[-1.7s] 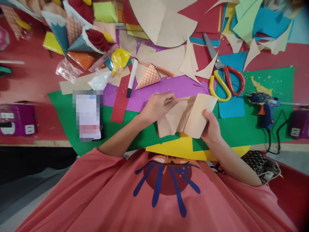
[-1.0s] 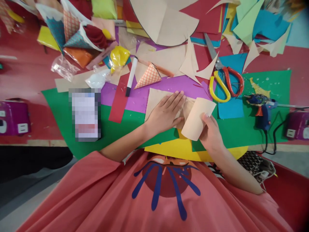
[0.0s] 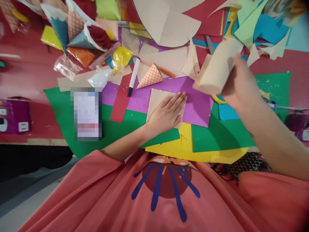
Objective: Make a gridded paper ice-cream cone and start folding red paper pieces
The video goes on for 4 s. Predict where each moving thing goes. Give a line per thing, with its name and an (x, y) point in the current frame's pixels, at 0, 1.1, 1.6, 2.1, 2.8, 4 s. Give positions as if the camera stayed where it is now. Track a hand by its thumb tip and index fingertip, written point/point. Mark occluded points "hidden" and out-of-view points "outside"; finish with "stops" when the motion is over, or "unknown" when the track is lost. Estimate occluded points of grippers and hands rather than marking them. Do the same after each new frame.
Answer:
beige paper roll: (218, 66) (200, 32) stops
small beige paper sheet: (165, 107) (186, 108) (184, 106) (183, 107) (181, 106) (184, 104)
left hand: (180, 115)/(186, 98) (173, 96)/(176, 92) (174, 107)/(182, 105) (170, 123)/(176, 115) (166, 110)/(162, 112) (184, 117)/(186, 102)
right hand: (235, 54)/(224, 54) (195, 89)/(194, 90) (195, 110)/(186, 107) (191, 123)/(182, 118) (192, 117)/(192, 116) (194, 109)/(194, 116)

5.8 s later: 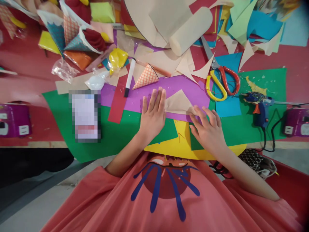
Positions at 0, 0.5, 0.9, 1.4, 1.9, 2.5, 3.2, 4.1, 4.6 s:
small beige paper sheet: (179, 103) (178, 104) (180, 103) (179, 99) (178, 83) (174, 85) (181, 94) (174, 97) (174, 98)
left hand: (163, 109)/(165, 91) (153, 109)/(153, 90) (166, 113)/(173, 106) (176, 114)/(176, 109) (175, 89)/(174, 90) (174, 90)/(172, 89) (168, 87)/(170, 87) (169, 87)/(170, 88) (165, 89)/(170, 88)
right hand: (191, 125)/(190, 114) (197, 126)/(196, 114) (195, 118)/(192, 114) (187, 111)/(184, 112) (206, 79)/(202, 71) (185, 91)/(189, 89) (195, 84)/(194, 85) (191, 90)/(188, 90) (191, 90)/(188, 93)

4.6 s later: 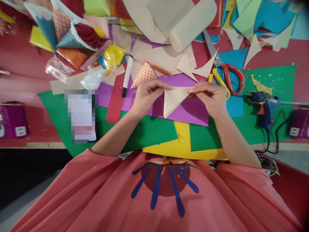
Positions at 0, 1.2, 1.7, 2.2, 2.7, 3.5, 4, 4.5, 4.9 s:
small beige paper sheet: (173, 98) (176, 115) (170, 104) (180, 107) (177, 111) (182, 93) stops
left hand: (164, 89)/(169, 88) (179, 104)/(175, 106) (171, 91)/(164, 96) (180, 103)/(174, 105) (178, 103)/(175, 103) (177, 92)/(166, 93) (182, 99)/(172, 99) (179, 98)/(172, 96) (178, 98)/(171, 95)
right hand: (192, 90)/(189, 93) (179, 105)/(181, 107) (182, 100)/(186, 104) (180, 99)/(185, 104) (177, 102)/(182, 106) (176, 100)/(175, 93) (177, 100)/(177, 97) (180, 96)/(183, 94) (182, 97)/(184, 94)

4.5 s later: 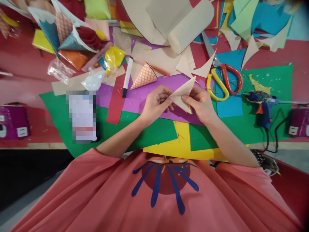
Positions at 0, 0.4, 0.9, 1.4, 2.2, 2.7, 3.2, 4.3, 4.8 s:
small beige paper sheet: (183, 94) (183, 94) (185, 94) (184, 95) (186, 97) (185, 93) (183, 92) (181, 101) (180, 103)
left hand: (179, 98)/(171, 96) (177, 98)/(171, 95) (178, 101)/(175, 101) (184, 103)/(175, 102) (185, 104)/(174, 103) (168, 85)/(166, 93) (180, 97)/(175, 95) (171, 94)/(168, 93) (171, 94)/(168, 94)
right hand: (180, 96)/(182, 94) (181, 97)/(183, 94) (178, 100)/(182, 96) (177, 100)/(188, 103) (177, 100)/(182, 100) (182, 95)/(185, 94) (180, 97)/(184, 96) (179, 100)/(182, 99) (181, 100)/(178, 100)

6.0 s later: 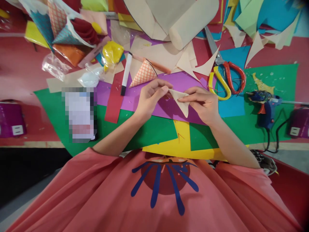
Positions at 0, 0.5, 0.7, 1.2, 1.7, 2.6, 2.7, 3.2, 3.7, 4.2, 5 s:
left hand: (170, 85)/(170, 88) (174, 87)/(169, 97) (174, 88)/(169, 97) (175, 89)/(168, 99) (181, 99)/(174, 104) (176, 93)/(171, 93) (175, 91)/(171, 93) (174, 89)/(168, 95) (174, 90)/(168, 95) (177, 92)/(169, 96) (179, 95)/(171, 97)
right hand: (186, 99)/(178, 101) (183, 98)/(178, 100) (187, 94)/(182, 95) (178, 102)/(180, 105) (179, 100)/(182, 98) (180, 98)/(188, 100) (179, 98)/(188, 100) (177, 100)/(186, 102) (178, 99)/(187, 102) (178, 99)/(187, 103) (179, 99)/(179, 97)

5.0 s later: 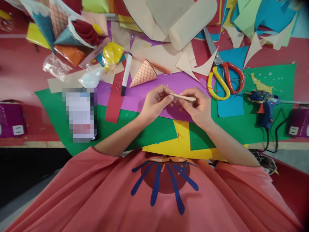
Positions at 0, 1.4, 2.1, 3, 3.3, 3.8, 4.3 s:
small beige paper sheet: (183, 98) (183, 97) (184, 97) (200, 82) (207, 81) (184, 100) (179, 103)
orange gridded paper cone: (144, 73) (144, 73) (144, 73) (160, 78) (166, 90) (172, 99) (174, 103)
left hand: (179, 95)/(170, 97) (177, 90)/(172, 100) (179, 93)/(171, 101) (164, 91)/(160, 76) (167, 100)/(170, 82) (171, 107)/(176, 91) (171, 109)/(178, 96)
right hand: (178, 99)/(179, 97) (182, 100)/(176, 98) (179, 101)/(181, 96) (200, 83)/(196, 80) (206, 85)/(208, 79) (186, 104)/(190, 108) (182, 106)/(174, 108)

